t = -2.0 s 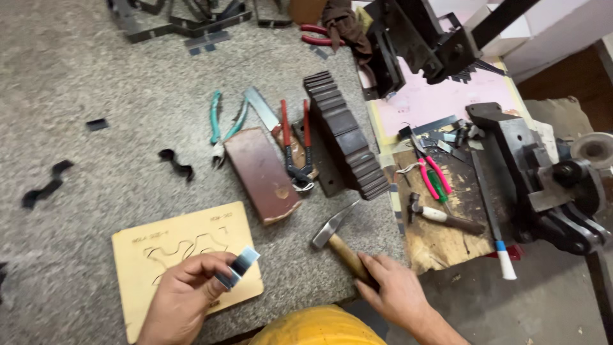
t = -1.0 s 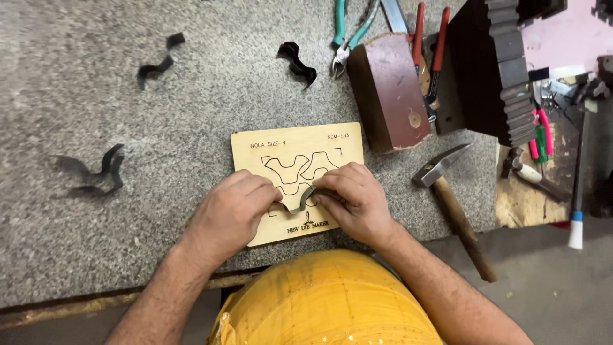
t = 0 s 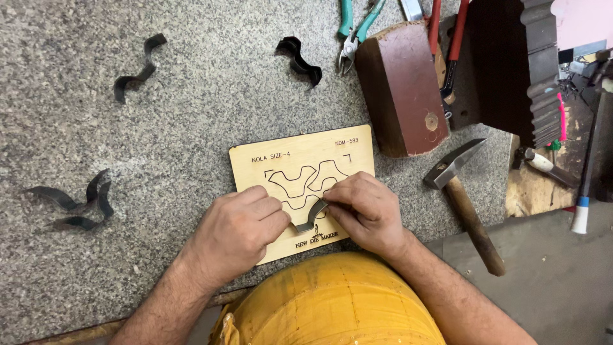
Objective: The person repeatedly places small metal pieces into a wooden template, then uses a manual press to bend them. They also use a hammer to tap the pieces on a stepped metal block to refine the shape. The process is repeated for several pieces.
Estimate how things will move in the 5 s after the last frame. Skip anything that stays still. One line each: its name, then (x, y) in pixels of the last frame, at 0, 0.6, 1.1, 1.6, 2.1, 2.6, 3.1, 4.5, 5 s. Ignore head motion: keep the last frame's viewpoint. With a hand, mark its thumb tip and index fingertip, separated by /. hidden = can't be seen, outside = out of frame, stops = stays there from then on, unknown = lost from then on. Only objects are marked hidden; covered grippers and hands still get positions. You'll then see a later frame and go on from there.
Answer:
curved steel strip: (306, 225) (305, 226) (371, 232) (591, 238) outside outside outside outside outside
large wooden-handled hammer: (466, 208) (466, 208) (466, 208) (473, 203) hidden hidden hidden hidden (485, 195)
left hand: (279, 221)/(276, 226) (274, 222)/(274, 226) (362, 252)/(362, 238) (577, 249)/(574, 240) outside outside outside outside outside
right hand: (327, 208)/(328, 197) (327, 212)/(324, 200) (383, 230)/(386, 222) (494, 230)/(505, 214) outside outside outside (603, 290)/(597, 290) outside

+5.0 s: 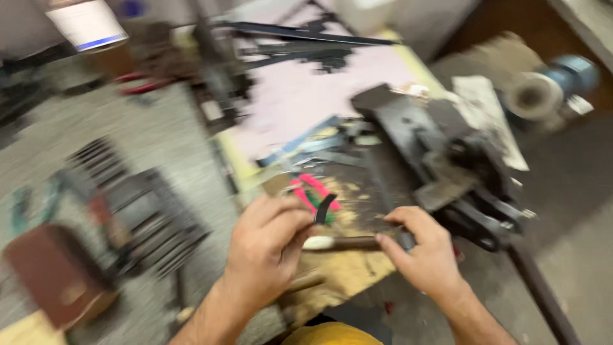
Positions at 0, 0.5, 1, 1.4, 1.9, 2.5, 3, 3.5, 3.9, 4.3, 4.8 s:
curved steel strip: (323, 210) outside outside outside outside outside outside outside outside outside outside
left hand: (314, 229)/(306, 221) outside outside outside outside outside outside outside outside outside outside
right hand: (380, 237)/(391, 217) (123, 163)/(128, 135) (102, 102)/(105, 79) (62, 124)/(50, 101) outside outside outside outside outside outside outside

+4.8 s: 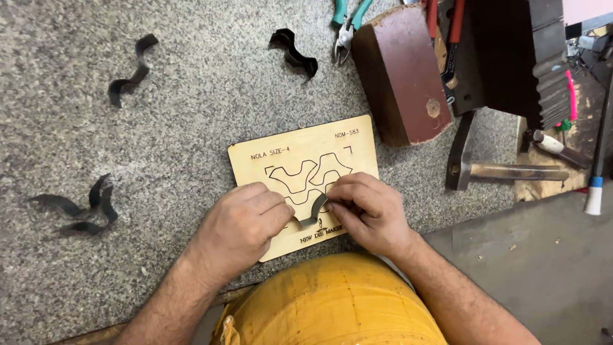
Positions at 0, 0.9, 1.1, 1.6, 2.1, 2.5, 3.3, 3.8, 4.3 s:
curved steel strip: (308, 219) (309, 222) (309, 222) (305, 197) (428, 189) (507, 136) (512, 124) stops
large wooden-handled hammer: (505, 172) (505, 172) (505, 172) (505, 172) (470, 212) outside (587, 187) outside (610, 187)
left hand: (284, 220)/(287, 215) (281, 220)/(281, 226) (278, 219)/(284, 224) (304, 230)/(301, 215) (449, 216)/(438, 206) (536, 160)/(527, 152) (549, 141)/(534, 149) stops
right hand: (332, 205)/(332, 194) (336, 206)/(336, 192) (337, 207)/(337, 188) (480, 191)/(502, 170) (475, 229)/(490, 220) (576, 262)/(578, 227) (561, 235)/outside (576, 236)/outside (569, 234)/outside

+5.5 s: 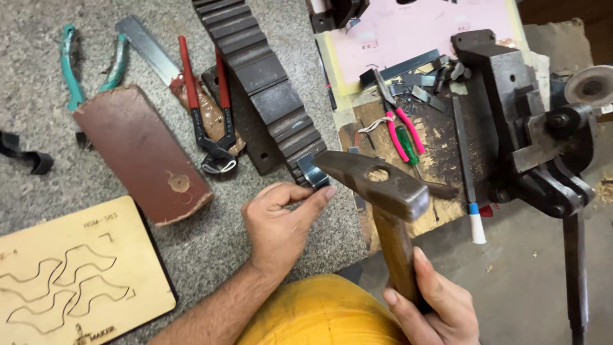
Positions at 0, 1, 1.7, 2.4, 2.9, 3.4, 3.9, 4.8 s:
curved steel strip: (313, 173) (283, 220) outside (41, 338) (52, 331) (36, 340) (36, 340) outside
large wooden-handled hammer: (396, 246) (403, 249) (304, 256) (309, 251) stops
left hand: (327, 190)/(315, 198) (290, 242)/(279, 232) outside (12, 344)/(18, 344) (38, 341)/(28, 342) outside (20, 341)/(28, 335) outside/(11, 340)
right hand: (389, 291)/(414, 245) (404, 291)/(426, 257) (277, 296)/(278, 272) (146, 342)/(137, 327) (111, 336)/(106, 322) (77, 314)/(53, 295) (81, 317)/(44, 319) (71, 324)/(35, 329)

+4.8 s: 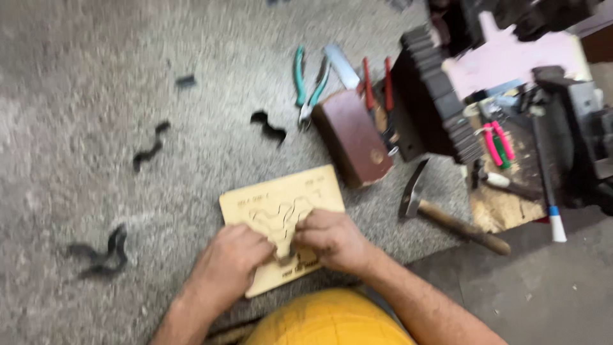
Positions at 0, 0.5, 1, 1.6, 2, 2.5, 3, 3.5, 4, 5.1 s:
curved steel strip: (285, 256) (197, 290) (140, 258) (149, 239) (139, 252) stops
wavy steel strip: (153, 149) (153, 149) (153, 149) (153, 149) (167, 167) (292, 250) (296, 253) (293, 252) (292, 251) (402, 261)
curved steel strip: (100, 257) (100, 257) (131, 256) (146, 236) (136, 250) stops
curved steel strip: (111, 269) (111, 269) (138, 268) (148, 244) (139, 256) stops
left hand: (262, 257)/(270, 254) (165, 302)/(164, 294) (165, 274)/(129, 246) (174, 244)/(146, 218) (187, 263)/(174, 251) (274, 264)/(269, 240) (277, 264)/(274, 264) (277, 266)/(274, 263) (278, 264)/(274, 263) (370, 281)/(372, 270)
right hand: (308, 248)/(295, 245) (307, 250)/(302, 238) (305, 251)/(303, 237) (232, 172)/(227, 148) (192, 174)/(184, 169) (311, 253)/(309, 222) (314, 249)/(320, 242) (316, 245)/(317, 239) (313, 245)/(317, 239) (398, 261)/(405, 256)

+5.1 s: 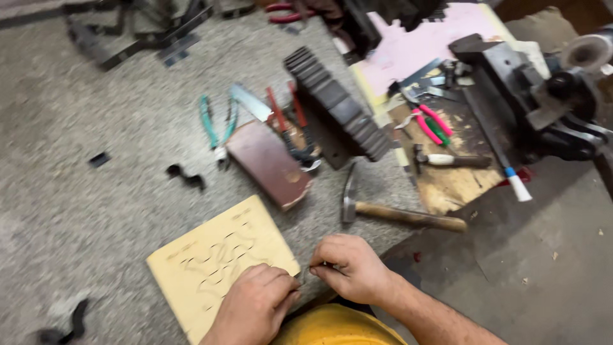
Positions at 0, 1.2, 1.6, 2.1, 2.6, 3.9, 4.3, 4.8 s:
wavy steel strip: (308, 273) (513, 86) (515, 82) (512, 89) (510, 90) (517, 85) (515, 83) (524, 75)
long steel press lever: (606, 180) outside outside outside outside outside outside outside
left hand: (295, 297)/(294, 286) (508, 89)/(512, 84) (508, 88)/(515, 83) (497, 89)/(505, 86) (494, 87)/(504, 85) (505, 87)/(516, 88) (502, 89)/(507, 89) (515, 82)/(522, 77)
right hand: (314, 272)/(317, 266) (603, 230)/outside outside outside outside outside outside (601, 240)/(599, 242)

